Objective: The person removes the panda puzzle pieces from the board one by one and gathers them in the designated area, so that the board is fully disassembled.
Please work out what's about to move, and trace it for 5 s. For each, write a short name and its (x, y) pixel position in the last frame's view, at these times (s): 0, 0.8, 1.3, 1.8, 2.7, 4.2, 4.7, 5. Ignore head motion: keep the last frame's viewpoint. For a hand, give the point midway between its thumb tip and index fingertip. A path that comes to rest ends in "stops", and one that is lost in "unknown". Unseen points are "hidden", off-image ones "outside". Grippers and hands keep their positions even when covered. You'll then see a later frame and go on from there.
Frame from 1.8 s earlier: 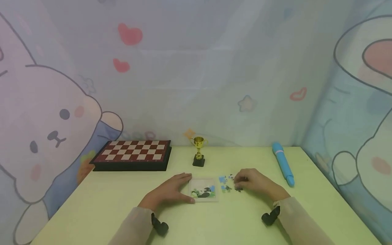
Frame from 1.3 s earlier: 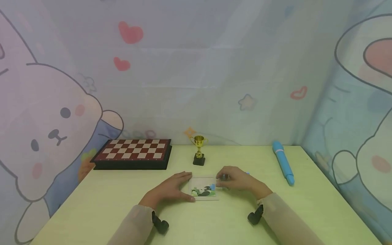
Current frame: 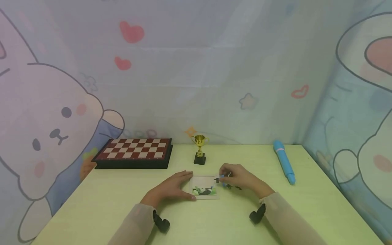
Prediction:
blue and black puzzle piece: (220, 180) (251, 185) stops
green and white puzzle piece: (197, 191) (197, 191) (197, 191) (197, 191) (197, 191) (196, 189) (204, 182) (217, 181)
right hand: (217, 175) (247, 180) (247, 179) (247, 179) (220, 172) (193, 182) (201, 176) (212, 175)

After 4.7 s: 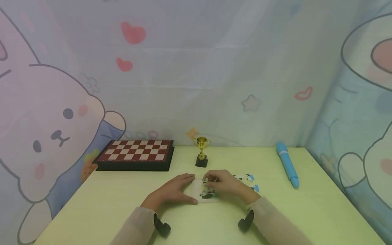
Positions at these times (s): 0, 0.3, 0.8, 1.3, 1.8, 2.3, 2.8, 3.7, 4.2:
green and white puzzle piece: (206, 185) (219, 184) (232, 196) (231, 202) stops
right hand: (203, 179) (215, 177) (228, 190) (224, 193) (216, 186) (202, 191) (202, 193) (199, 189) (205, 187)

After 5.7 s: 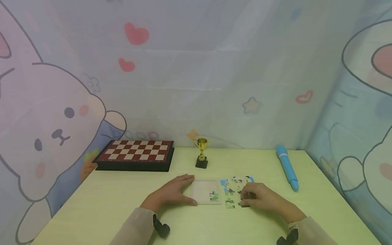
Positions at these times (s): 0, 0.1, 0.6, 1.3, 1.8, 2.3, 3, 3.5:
green puzzle piece with small panda: (214, 197) (214, 197) (214, 197) (214, 197) (214, 197) (213, 196) (232, 186) (258, 200)
right hand: (237, 196) (237, 196) (237, 195) (212, 191) (211, 191) (210, 190) (228, 182) (252, 190)

